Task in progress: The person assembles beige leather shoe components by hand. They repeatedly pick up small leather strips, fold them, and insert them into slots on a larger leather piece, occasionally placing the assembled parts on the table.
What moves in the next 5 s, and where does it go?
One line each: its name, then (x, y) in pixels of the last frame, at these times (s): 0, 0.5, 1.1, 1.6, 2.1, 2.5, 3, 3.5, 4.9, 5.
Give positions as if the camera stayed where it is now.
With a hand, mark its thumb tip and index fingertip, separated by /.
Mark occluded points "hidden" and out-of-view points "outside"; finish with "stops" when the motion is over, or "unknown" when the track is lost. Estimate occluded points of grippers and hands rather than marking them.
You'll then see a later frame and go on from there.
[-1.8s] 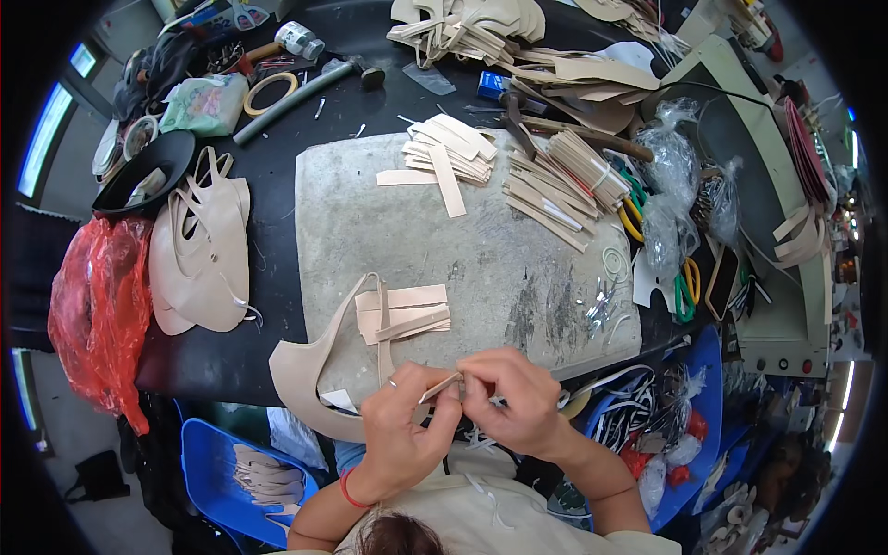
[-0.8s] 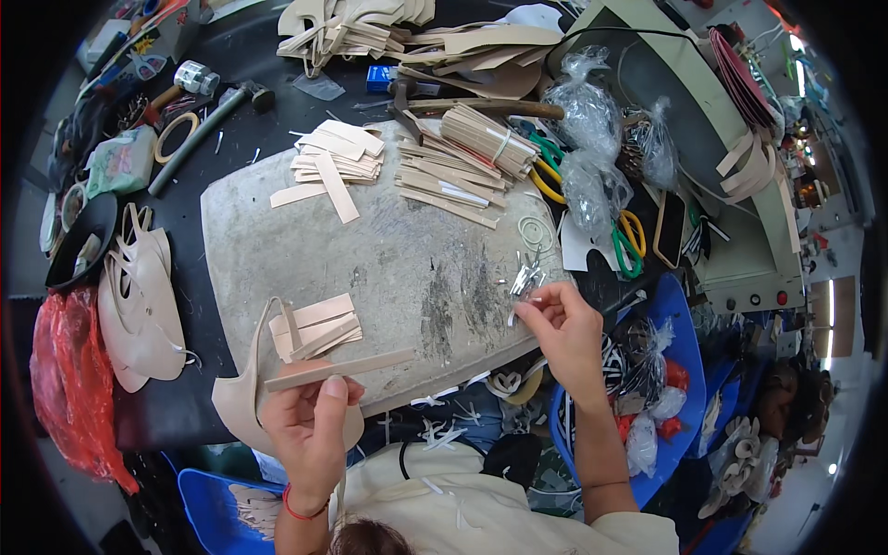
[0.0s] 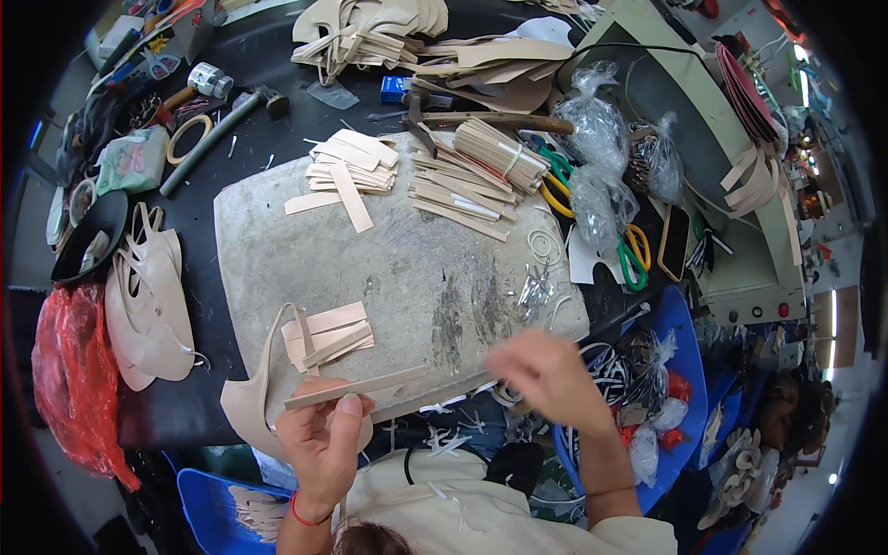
beige leather shoe upper: (248, 407) (248, 407) (248, 407) (248, 407) (248, 407) (248, 407) (175, 359) (234, 294) (237, 279) (232, 279)
narrow beige leather strip: (357, 387) (356, 393) (361, 371) (359, 373) (349, 371) (321, 368) (398, 304) (266, 363) (303, 410) (305, 409)
left hand: (349, 398)/(352, 391) (349, 396)/(362, 381) (356, 376)/(366, 360) (357, 381)/(367, 366) (368, 388)/(342, 348) (325, 394)/(298, 363) (230, 406)/(230, 374) (287, 414)/(256, 364) (291, 424)/(275, 397) (294, 429)/(284, 403)
right hand: (500, 360)/(500, 341) (537, 292)/(534, 274) (460, 357)/(442, 345) (410, 392)/(399, 359) (417, 396)/(416, 355) (389, 382)/(352, 342) (407, 337)/(400, 328) (279, 396)/(275, 379) (300, 415)/(295, 406) (298, 414)/(296, 404)

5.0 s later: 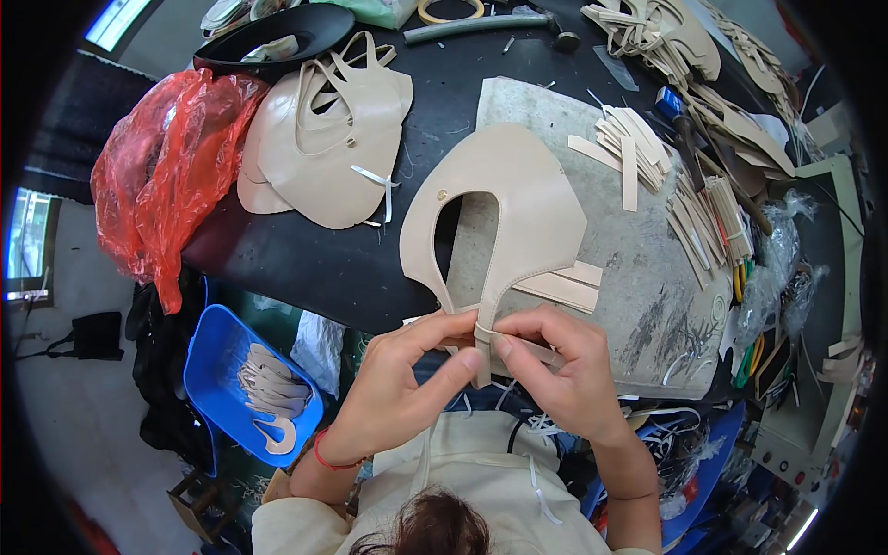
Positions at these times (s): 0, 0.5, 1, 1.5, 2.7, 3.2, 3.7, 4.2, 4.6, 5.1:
beige leather shoe upper: (508, 169) (516, 169) (513, 172) (536, 138) (681, 25) stops
narrow beige leather strip: (511, 341) (517, 341) (503, 334) (568, 286) hidden hidden hidden hidden hidden hidden
narrow beige leather strip: hidden hidden hidden hidden hidden hidden (572, 318) (560, 337) (538, 286) (566, 314)
left hand: (486, 356)/(483, 323) (481, 344)/(480, 327) (491, 346)/(483, 329) (550, 291)/(540, 276) (697, 163)/(708, 133) (568, 284)/(584, 219) (585, 343)/(586, 333) (568, 346)/(568, 345) (530, 290)/(535, 283) (560, 318)/(568, 314)
right hand: (500, 342)/(499, 331) (519, 347)/(525, 326) (522, 344)/(523, 323) (592, 295)/(590, 286) (681, 314)/(686, 306) (704, 258)/(706, 255) (606, 349)/(619, 333) (612, 337)/(609, 329) (647, 385)/(664, 376) (672, 349)/(679, 330)

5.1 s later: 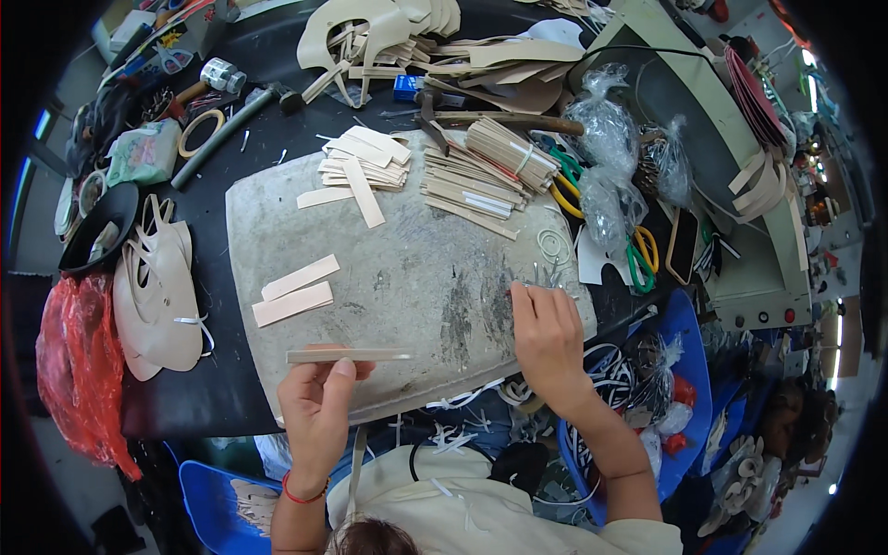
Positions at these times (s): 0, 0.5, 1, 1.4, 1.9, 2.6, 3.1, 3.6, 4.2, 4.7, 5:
beige leather shoe upper: (161, 302) (161, 302) (161, 302) (161, 302) (161, 302) (161, 302) (172, 306) (269, 408) (268, 388) (274, 390) (268, 403)
narrow beige leather strip: (350, 357) (360, 361) (363, 354) (364, 353) (350, 340) (341, 290) (529, 235) (521, 241) (345, 372) (371, 381) (390, 383)
left hand: (344, 363)/(355, 354) (353, 366)/(369, 355) (354, 358)/(371, 347) (356, 357)/(373, 350) (364, 349)/(352, 327) (302, 342)/(288, 303) (142, 275)/(130, 272) (268, 409)/(250, 372) (349, 398)/(343, 360) (346, 393)/(336, 362) (348, 398)/(346, 369)
right hand: (522, 312)/(516, 292) (525, 299)/(518, 278) (493, 313)/(488, 296) (422, 369)/(414, 348) (429, 350)/(427, 336) (392, 324)/(367, 292) (528, 272)/(529, 267) (531, 275)/(522, 255) (371, 376)/(358, 360) (374, 391)/(366, 378) (379, 389)/(381, 367)

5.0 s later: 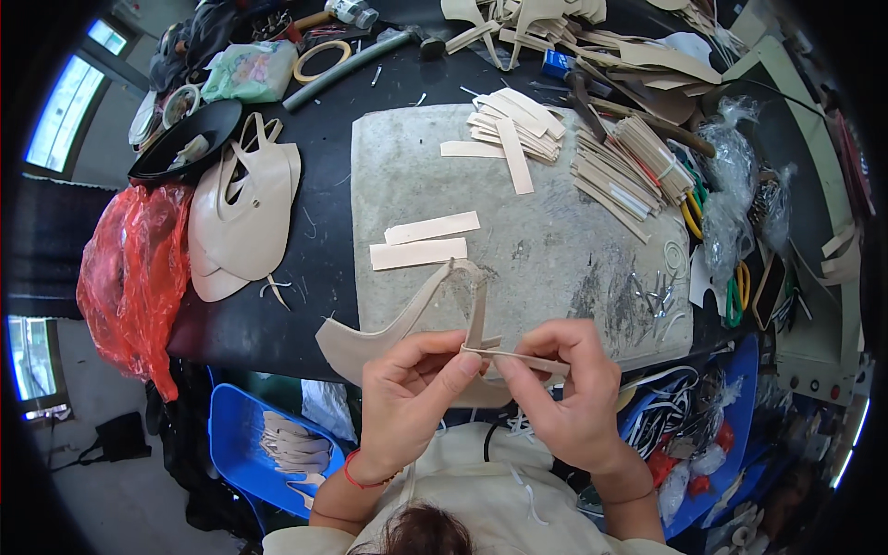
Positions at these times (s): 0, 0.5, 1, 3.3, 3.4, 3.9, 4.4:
beige leather shoe upper: (372, 354) (375, 361) (355, 362) (352, 375) stops
narrow beige leather strip: (516, 358) (498, 352) (468, 347) (424, 250) stops
narrow beige leather strip: hidden hidden hidden (457, 356) (479, 327) (472, 328) (482, 327)
left hand: (469, 365)/(471, 334) (473, 359)/(472, 334) (449, 360)/(436, 332) (479, 356)/(482, 351) (453, 333)/(468, 329) (459, 330)/(477, 319) (476, 329)/(494, 321)
right hand: (507, 363)/(517, 340) (509, 360)/(505, 330) (503, 339)/(498, 312) (503, 355)/(505, 333) (568, 355)/(562, 345) (626, 321)/(633, 307) (545, 363)/(544, 340)

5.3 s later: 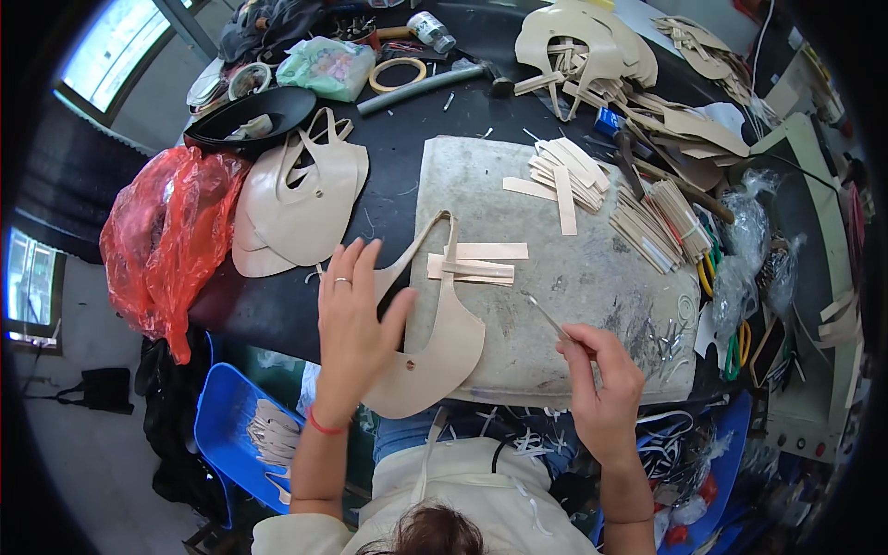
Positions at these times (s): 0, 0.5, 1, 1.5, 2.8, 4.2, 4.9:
beige leather shoe upper: (402, 377) (393, 238) (392, 241) (407, 241) (414, 257) (423, 166) (517, 12)
narrow beige leather strip: (548, 318) (477, 342) (446, 328) (421, 367) (460, 378) (478, 271) hidden
left hand: (395, 289)/(385, 258) (419, 334)/(461, 297) (441, 387)/(419, 336) (425, 379)/(424, 349) (427, 386)/(436, 377) (458, 265)/(445, 257) (558, 137)/(550, 109)
right hand: (570, 351)/(568, 330) (500, 359)/(487, 352) (467, 346)/(457, 332) (449, 369)/(444, 361) (459, 382)/(463, 365) (501, 268)/(506, 268) (635, 342)/(640, 338)

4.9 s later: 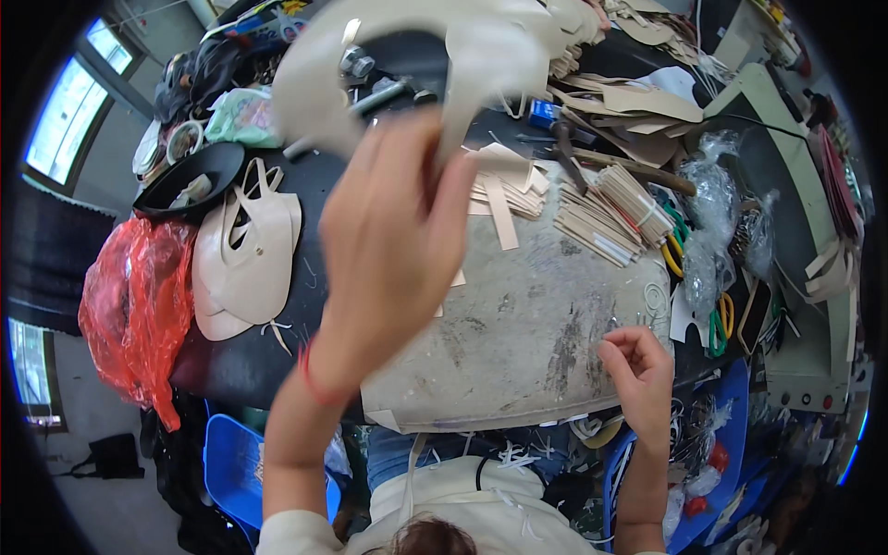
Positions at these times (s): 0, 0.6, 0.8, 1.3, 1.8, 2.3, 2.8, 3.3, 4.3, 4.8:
beige leather shoe upper: (409, 21) (514, 20) stops
narrow beige leather strip: hidden hidden hidden (532, 286) (577, 328) (488, 358) (482, 397) (407, 354) (459, 368) (466, 371)
left hand: (456, 158)/(441, 128) (432, 361)/(434, 318) (449, 390)/(454, 353) (487, 400)/(489, 369) (558, 374)/(569, 346) (505, 377)/(512, 365) (483, 402)/(476, 401) (414, 364)/(429, 353) (450, 371)/(464, 362) (460, 375)/(478, 365)
right hand: (598, 346)/(603, 340) (619, 289)/(620, 278) (594, 244)/(595, 236) (566, 292)/(569, 286) (595, 264)/(592, 253) (526, 374)/(531, 365) (512, 398)/(503, 391) (561, 438)/(554, 423) (528, 390)/(529, 370) (518, 379)/(537, 362)

